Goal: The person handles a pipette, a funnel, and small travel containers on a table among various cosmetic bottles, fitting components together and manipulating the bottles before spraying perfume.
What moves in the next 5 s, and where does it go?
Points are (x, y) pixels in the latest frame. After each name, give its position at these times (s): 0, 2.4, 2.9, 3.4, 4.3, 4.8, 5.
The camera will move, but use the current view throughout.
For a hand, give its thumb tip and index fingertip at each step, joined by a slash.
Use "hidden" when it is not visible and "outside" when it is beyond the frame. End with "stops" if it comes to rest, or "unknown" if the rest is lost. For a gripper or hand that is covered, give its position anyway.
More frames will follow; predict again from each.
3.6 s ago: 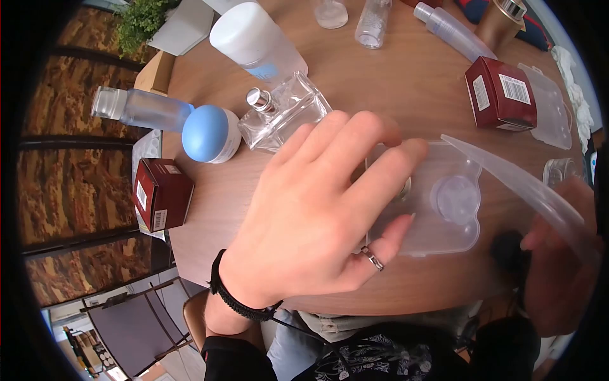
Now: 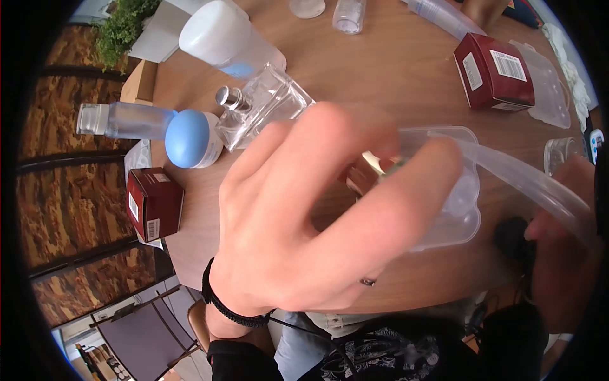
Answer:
clear plastic pipette: hidden hidden hidden hidden (555, 191) (577, 186) (580, 189)
small green jar with gold lid: (375, 174) (408, 172) (403, 188) (399, 217) (399, 188) (404, 186) (397, 147)
left hand: (383, 200)/(415, 148) (389, 206)/(395, 154) (388, 213)/(391, 159) (401, 236)/(375, 167) (384, 222)/(388, 159) (387, 195)/(402, 150) (379, 193)/(399, 144)

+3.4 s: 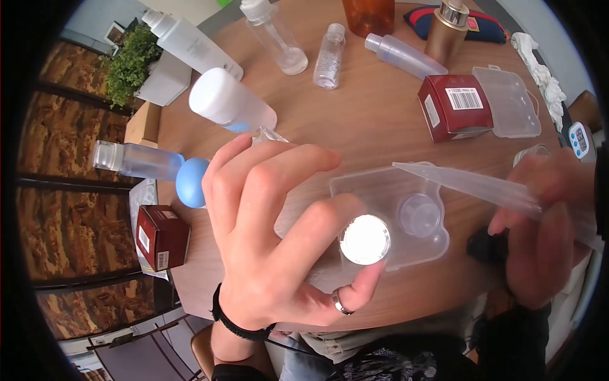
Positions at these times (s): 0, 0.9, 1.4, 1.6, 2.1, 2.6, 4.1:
clear plastic pipette: hidden (501, 201) (502, 195) (504, 197) (503, 193) (505, 195) (459, 250)
small green jar with gold lid: (364, 239) (369, 219) (366, 217) (358, 190) (378, 224) (372, 242) (373, 220)
left hand: (370, 255)/(342, 205) (361, 247)/(358, 197) (356, 225)/(359, 192) (349, 224)/(355, 189) (361, 245)/(367, 197) (364, 263)/(349, 208) (364, 238)/(357, 168)

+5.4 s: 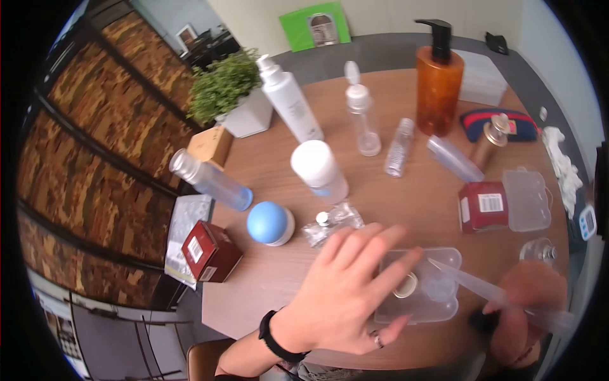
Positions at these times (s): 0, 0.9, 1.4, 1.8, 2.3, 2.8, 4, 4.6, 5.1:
clear plastic pipette: (500, 297) (509, 293) (514, 283) (545, 241) (570, 220) (559, 229) (552, 232) (556, 240) (532, 319)
left hand: (397, 310)/(414, 259) (397, 306)/(405, 268) (396, 300)/(404, 270) (398, 306)/(407, 276) (405, 308)/(418, 276) (404, 302)/(412, 271) (407, 312)/(420, 267) (404, 307)/(410, 284) (395, 306)/(392, 283)
right hand: (503, 310)/(513, 291) (514, 308)/(523, 286) (507, 302)/(520, 274) (547, 270)/(561, 228) (570, 252)/(574, 207) (568, 258)/(568, 219) (549, 263)/(559, 226) (544, 238)/(546, 216) (538, 320)/(538, 300)

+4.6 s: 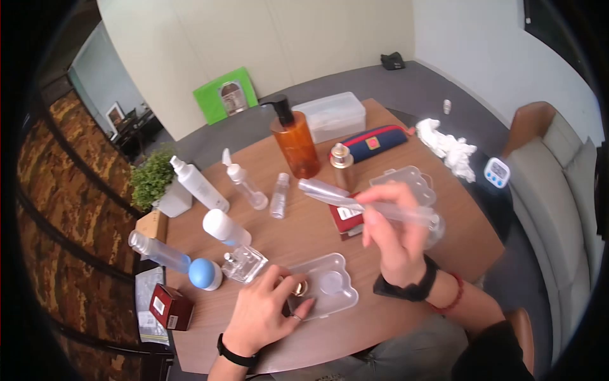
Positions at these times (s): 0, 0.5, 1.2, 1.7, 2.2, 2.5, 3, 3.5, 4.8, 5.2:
clear plastic pipette: (385, 210) (379, 270) (235, 315) (358, 289) (381, 260) (368, 268) (358, 284) (360, 265) (375, 265) (406, 189)
left hand: (308, 302)/(303, 284) (301, 304)/(292, 288) (304, 306)/(292, 281) (307, 304)/(293, 279) (312, 302)/(302, 273) (314, 303)/(305, 273) (332, 307)/(327, 264) (306, 301)/(299, 271) (308, 300)/(300, 276) (315, 296)/(303, 285)
right hand: (368, 213)/(363, 199) (380, 268)/(374, 255) (219, 340)/(236, 289) (350, 284)/(350, 279) (395, 250)/(393, 237) (374, 281)/(366, 263) (364, 300)/(349, 281) (365, 279)/(368, 261) (378, 275)/(377, 262) (412, 177)/(406, 171)

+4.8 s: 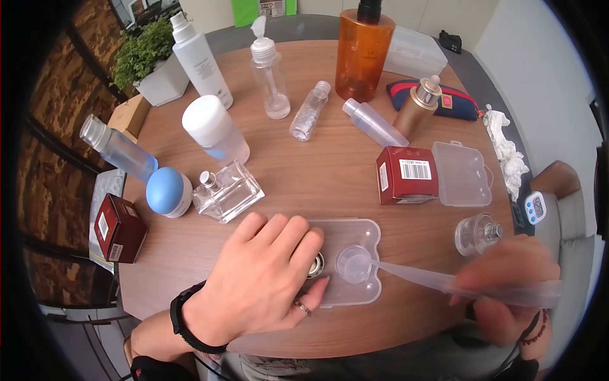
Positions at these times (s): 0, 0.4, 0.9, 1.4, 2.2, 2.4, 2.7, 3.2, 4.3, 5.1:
clear plastic pipette: (466, 287) (517, 188) (522, 185) (507, 220) (439, 306) (443, 307) (435, 302) (467, 308) (535, 208) (508, 216)
left hand: (311, 279)/(314, 242) (324, 277)/(314, 258) (328, 283)/(331, 243) (319, 277)/(315, 247) (323, 282)/(337, 237) (328, 285)/(342, 245) (325, 287)/(339, 248) (204, 189)/(174, 160) (331, 290)/(343, 260) (330, 293)/(337, 262)
right hand: (476, 310)/(463, 280) (539, 182)/(520, 166) (528, 189)/(512, 173) (508, 239)/(495, 210) (437, 320)/(426, 306) (434, 318)/(425, 306) (437, 321)/(429, 302) (457, 313)/(459, 294) (535, 220)/(526, 203) (508, 227)/(496, 202)

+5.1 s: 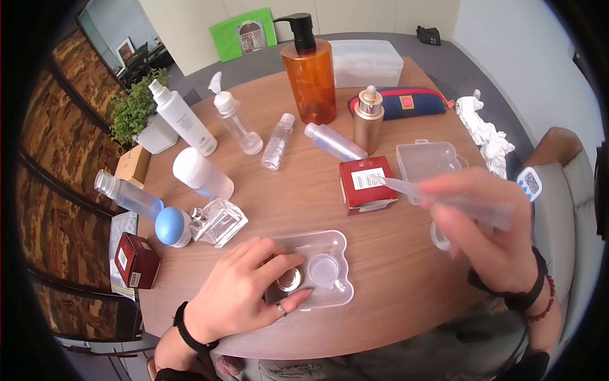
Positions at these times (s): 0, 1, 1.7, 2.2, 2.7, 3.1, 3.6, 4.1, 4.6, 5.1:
clear plastic pipette: (447, 201) (388, 296) (359, 302) (353, 315) (342, 317) (349, 319) (351, 331) (354, 332) (353, 324) (348, 332)
small clear round plastic container: (323, 271) (323, 271) (324, 271) (326, 282) (320, 287) stops
left hand: (300, 293)/(300, 265) (292, 290)/(290, 263) (297, 295)/(302, 264) (305, 304)/(312, 269) (302, 304)/(301, 275) (302, 302)/(298, 276) (300, 303)/(300, 275) (300, 302)/(300, 278) (301, 302)/(300, 276) (302, 303)/(303, 275)
right hand: (450, 213)/(430, 190) (382, 311)/(379, 289) (364, 318)/(355, 296) (352, 328)/(338, 308) (346, 338)/(334, 316) (352, 334)/(331, 318) (351, 345)/(330, 324) (357, 345)/(334, 326) (357, 334)/(332, 319) (346, 342)/(329, 325)

